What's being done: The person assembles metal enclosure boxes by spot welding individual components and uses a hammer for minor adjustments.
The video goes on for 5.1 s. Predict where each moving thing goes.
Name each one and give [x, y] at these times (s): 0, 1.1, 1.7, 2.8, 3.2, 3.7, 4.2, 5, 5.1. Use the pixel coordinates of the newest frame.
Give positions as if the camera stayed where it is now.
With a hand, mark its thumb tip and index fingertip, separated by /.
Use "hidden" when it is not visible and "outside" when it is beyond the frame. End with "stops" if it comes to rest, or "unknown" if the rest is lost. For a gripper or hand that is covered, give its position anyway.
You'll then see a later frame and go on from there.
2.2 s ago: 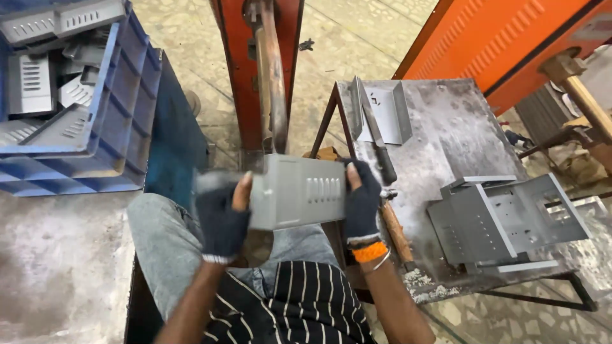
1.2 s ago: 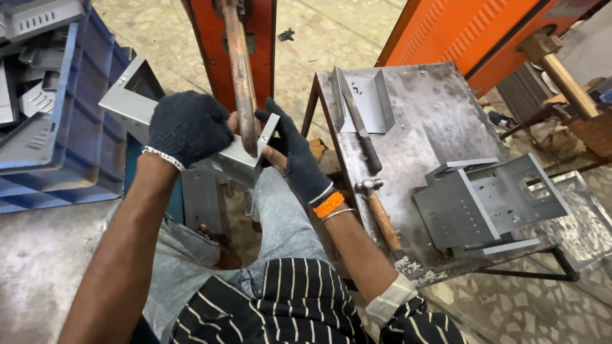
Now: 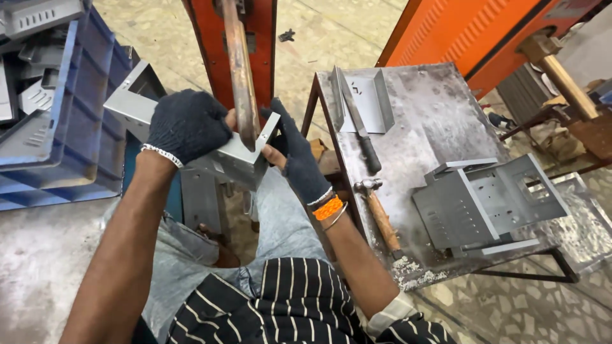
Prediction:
gray metal enclosure with louvered end: [196, 140] [198, 131] [194, 126] [217, 174] [403, 200] [483, 210] [487, 185] hidden hidden
gray bent metal enclosure body: hidden hidden hidden [4, 290] [4, 290] [4, 290] [4, 290] outside outside
left hand: [235, 118]/[219, 124] [241, 129]/[224, 139] [235, 122]/[224, 126] [267, 160]/[253, 178] [405, 261]/[431, 243] [416, 287]/[434, 274] [314, 238]/[317, 229] [30, 314]/outside [24, 307]/outside
right hand: [261, 146]/[275, 101] [257, 162]/[267, 118] [280, 128]/[269, 110] [315, 151]/[291, 151] [516, 191]/[479, 204] [557, 239]/[537, 246] [377, 168]/[382, 177] [60, 287]/[49, 277] [42, 289]/[2, 271]

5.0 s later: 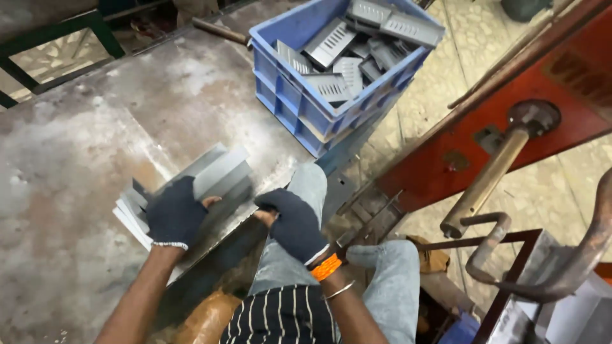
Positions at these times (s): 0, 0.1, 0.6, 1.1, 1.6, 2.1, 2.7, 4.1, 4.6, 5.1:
gray bent metal enclosure body: [196, 186] [208, 182] [387, 107] [456, 108] [451, 115] [464, 129] outside [564, 299] outside outside
small louvered metal panel: [327, 88] [327, 88] [327, 88] [337, 89] [345, 101] [340, 83] [327, 119] [420, 236] [440, 246] [474, 221]
left hand: [219, 195]/[189, 182] [223, 191]/[198, 174] [326, 79]/[317, 57] [324, 91]/[312, 76] [331, 106]/[319, 88] [326, 73]/[324, 70] [294, 115]/[342, 96] [433, 222]/[432, 242] [447, 313]/[440, 217] [473, 291]/[470, 193]
right hand: [258, 215]/[260, 201] [254, 209]/[255, 181] [357, 168]/[377, 167] [415, 173]/[432, 185] [405, 174]/[422, 177] [411, 181]/[430, 184] [600, 299]/outside [487, 306]/[509, 295] [509, 312]/[529, 298] [533, 283]/[545, 271]

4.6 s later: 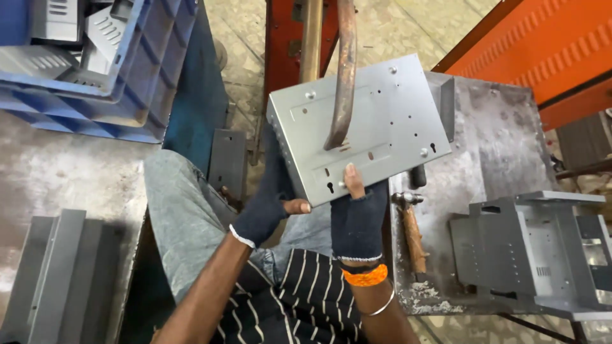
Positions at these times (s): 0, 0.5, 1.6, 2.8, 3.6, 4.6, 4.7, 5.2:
gray bent metal enclosure body: [359, 129] [367, 92] [367, 108] [372, 102] [352, 85] [334, 93] [323, 99] [314, 80]
small louvered metal panel: [283, 153] [294, 111] [300, 152] [342, 177] [361, 161] [319, 169] [307, 173] [288, 156]
left hand: [311, 207]/[270, 127] [323, 172]/[279, 86] [275, 122]/[278, 97] [299, 145]/[310, 139] [340, 161]/[319, 126] [275, 163]/[269, 137] [267, 162]/[262, 137] [250, 148]/[246, 144]
right hand: [351, 170]/[365, 145] [358, 131]/[368, 113] [377, 146]/[372, 125] [391, 134]/[390, 117] [389, 91]/[376, 86] [370, 109]/[360, 103] [364, 110]/[356, 100] [361, 111]/[350, 98]

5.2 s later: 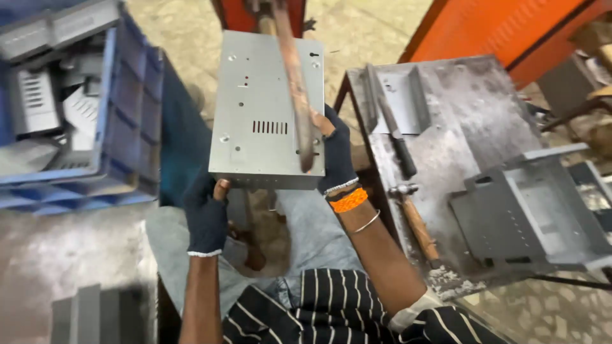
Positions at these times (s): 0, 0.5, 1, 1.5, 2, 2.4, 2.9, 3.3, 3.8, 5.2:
gray bent metal enclosure body: [270, 107] [314, 151] [301, 177] [308, 184] [317, 175] [318, 168] [312, 154] [327, 161] [352, 153] [340, 145]
small louvered metal panel: [266, 182] [276, 191] [273, 212] [278, 216] [279, 212] [283, 205] [267, 187] [269, 168] [284, 170] [281, 174]
ball-peen hammer with wooden handle: [418, 226] [418, 226] [408, 221] [347, 271] [388, 278] [388, 251] [416, 232] stops
left hand: [228, 184]/[224, 181] [276, 176]/[266, 156] [273, 170]/[265, 181] [270, 174]/[268, 185] [264, 211]/[278, 199] [265, 205]/[274, 192] [256, 178]/[239, 160] [283, 171]/[254, 128] [295, 185]/[272, 121] [258, 161]/[275, 133]
right hand: [319, 124]/[308, 114] [333, 163]/[318, 159] [394, 198]/[401, 195] [329, 209]/[328, 207] [366, 254]/[362, 245] [371, 236]/[374, 223] [388, 174]/[392, 157] [311, 141]/[316, 149] [321, 139]/[338, 157] [311, 141]/[328, 151]

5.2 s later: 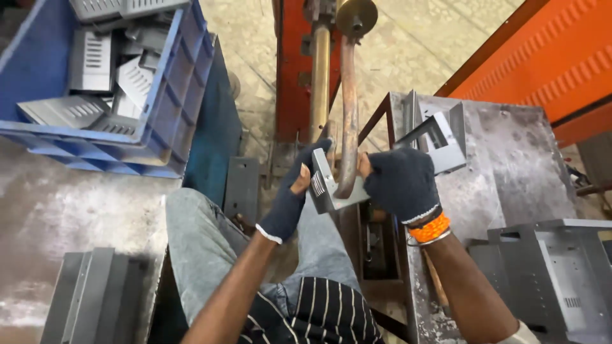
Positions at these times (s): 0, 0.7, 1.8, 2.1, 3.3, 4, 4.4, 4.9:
gray bent metal enclosure body: [387, 167] [296, 223] [272, 143] [277, 146] [280, 185] [358, 250] [366, 229] [380, 230]
small louvered metal panel: [320, 182] [354, 227] [341, 178] [344, 183] [354, 205] [378, 241] [377, 211] [380, 202]
ball-peen hammer with wooden handle: [435, 277] [435, 277] [435, 277] [435, 277] [435, 277] [442, 268] [444, 285] [367, 322]
left hand: [303, 165]/[322, 139] [283, 197]/[282, 217] [313, 155]/[299, 153] [311, 158]/[303, 156] [324, 175]/[307, 188] [317, 219]/[310, 237] [317, 212]/[323, 223] [318, 215]/[323, 223]
right hand: [359, 157]/[373, 171] [381, 220]/[382, 205] [328, 190]/[350, 147] [333, 193]/[354, 151] [385, 192]/[371, 170] [422, 249]/[435, 241] [437, 268]/[450, 252] [350, 301]/[361, 294]

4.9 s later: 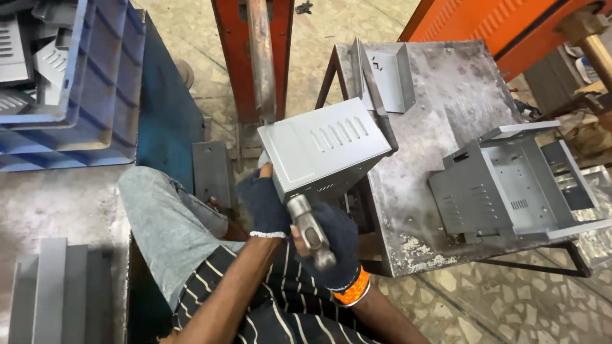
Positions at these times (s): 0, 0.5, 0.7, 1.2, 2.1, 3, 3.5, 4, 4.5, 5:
gray bent metal enclosure body: [330, 172] [278, 182] [289, 199] [611, 175] hidden hidden hidden hidden hidden hidden
small louvered metal panel: [325, 145] [332, 171] [355, 195] hidden hidden hidden hidden hidden hidden hidden
ball-peen hammer with wooden handle: [308, 241] [400, 211] [405, 197] stops
gray bent metal enclosure body: [55, 291] hidden hidden hidden [34, 276] [181, 157] [183, 142] [416, 78] [333, 126] [329, 127]
small louvered metal panel: hidden hidden hidden hidden hidden [101, 118] [28, 32] [121, 153] [208, 148] [258, 159]
left hand: [267, 167]/[275, 176] [272, 167]/[271, 198] [310, 181]/[298, 206] [343, 214]/[365, 192] [40, 268]/[21, 247] [78, 127]/[86, 101] outside [138, 166]/[157, 152] [199, 146]/[225, 141] [244, 142]/[269, 151]
right hand: [290, 224]/[299, 216] [385, 193]/[396, 182] [398, 179]/[398, 172] [557, 189]/[581, 201] [115, 219]/[92, 195] [203, 166]/[199, 141] [217, 175]/[231, 151] [347, 188]/[338, 172] [340, 143]/[331, 130] [321, 164]/[328, 147]

